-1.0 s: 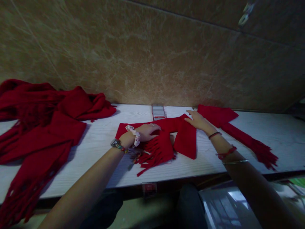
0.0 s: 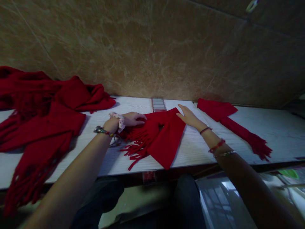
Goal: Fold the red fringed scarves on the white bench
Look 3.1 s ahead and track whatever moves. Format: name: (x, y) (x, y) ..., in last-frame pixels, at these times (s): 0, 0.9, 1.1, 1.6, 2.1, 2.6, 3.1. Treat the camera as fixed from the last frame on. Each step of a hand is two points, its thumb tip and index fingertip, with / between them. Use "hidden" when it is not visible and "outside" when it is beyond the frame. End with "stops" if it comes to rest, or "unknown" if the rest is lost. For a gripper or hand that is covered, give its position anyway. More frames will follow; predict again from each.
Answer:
left hand: (144, 123)/(146, 123) (146, 117)/(148, 115) (158, 121)/(162, 122) (141, 126)/(150, 125) (153, 116)/(153, 117) (169, 120)/(169, 119) (171, 119)/(170, 111)
right hand: (177, 114)/(176, 106) (171, 117)/(169, 110) (170, 119)/(169, 110) (166, 127)/(162, 117) (171, 130)/(170, 132) (174, 121)/(173, 122) (168, 116)/(168, 116)

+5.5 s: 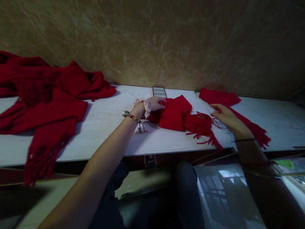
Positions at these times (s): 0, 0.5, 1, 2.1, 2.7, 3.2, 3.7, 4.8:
red fringed scarf: hidden (169, 114) (158, 112) (159, 110) (162, 108) stops
right hand: (208, 114)/(207, 107) (182, 104)/(182, 103) (175, 101)/(173, 97) (190, 127)/(180, 122) (174, 132)/(171, 132) (177, 121)/(173, 121) (180, 106)/(183, 102) (173, 112)/(172, 103)

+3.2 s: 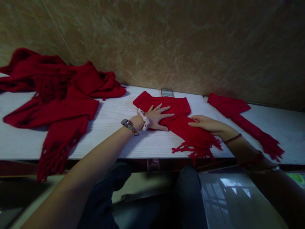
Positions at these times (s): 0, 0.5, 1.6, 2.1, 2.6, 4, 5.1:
left hand: (167, 131)/(173, 115) (167, 127)/(178, 125) (162, 116)/(167, 108) (161, 112)/(163, 109) (168, 117)/(173, 112) (149, 101)/(141, 95) (146, 99)/(141, 92)
right hand: (186, 126)/(182, 125) (189, 110)/(191, 107) (182, 115)/(182, 107) (177, 130)/(168, 128) (183, 134)/(171, 129) (192, 105)/(191, 103) unknown

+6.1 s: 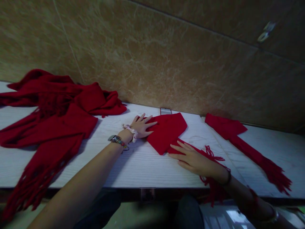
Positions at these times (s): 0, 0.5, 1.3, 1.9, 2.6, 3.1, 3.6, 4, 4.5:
red fringed scarf: (167, 132) (166, 130) (162, 132) (161, 132) (162, 134) (160, 139) (162, 138) (163, 140) (160, 138)
left hand: (153, 132)/(156, 123) (155, 135)/(157, 123) (153, 127)/(155, 123) (151, 128)/(153, 124) (155, 129)/(156, 127) (156, 132)/(155, 130) (155, 130)/(156, 127) (159, 143)/(159, 133) (158, 137)/(153, 122)
right hand: (177, 160)/(168, 152) (161, 152)/(155, 139) (160, 137)/(158, 129) (160, 137)/(158, 128) (162, 143)/(160, 133) (164, 146)/(161, 137) (168, 129)/(165, 126) (169, 133)/(165, 129) (165, 145)/(162, 134)

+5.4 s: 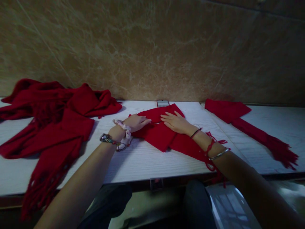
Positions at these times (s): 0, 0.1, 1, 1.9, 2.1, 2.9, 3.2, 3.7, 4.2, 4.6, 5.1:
red fringed scarf: (161, 130) (161, 131) (161, 128) (156, 126) (156, 126) (157, 122) (160, 124) (161, 126) (158, 123) (158, 124) (159, 125)
left hand: (150, 122)/(150, 124) (151, 123)/(150, 124) (150, 121)/(149, 117) (136, 117)/(128, 107) (134, 118)/(126, 104) (150, 126)/(147, 113) (157, 136)/(160, 124) (156, 130)/(160, 123) (160, 137)/(169, 134) (151, 146)/(164, 138) (151, 134)/(157, 124)
right hand: (165, 124)/(160, 120) (166, 123)/(161, 119) (171, 132)/(166, 124) (164, 141)/(160, 128) unknown

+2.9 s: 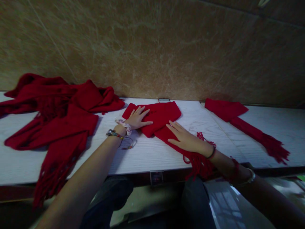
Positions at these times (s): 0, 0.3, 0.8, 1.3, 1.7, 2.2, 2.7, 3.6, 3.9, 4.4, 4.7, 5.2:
red fringed scarf: (159, 120) (162, 121) (163, 123) (160, 120) (160, 121) (161, 122) (150, 115) stops
left hand: (152, 123)/(149, 111) (159, 133)/(161, 121) (158, 126)/(162, 120) (162, 133)/(170, 131) (153, 142)/(166, 135) (153, 130)/(159, 121) (142, 119)/(144, 111) (152, 127)/(158, 121) stops
right hand: (167, 141)/(165, 126) (171, 143)/(167, 132) (176, 143)/(172, 131) (178, 113)/(176, 108) (175, 113)/(173, 112) (178, 111)/(175, 105) (159, 134)/(154, 130) (163, 147)/(160, 147) (191, 161)/(189, 171) (166, 148)/(164, 150) (187, 156)/(189, 165) (177, 151)/(174, 152)

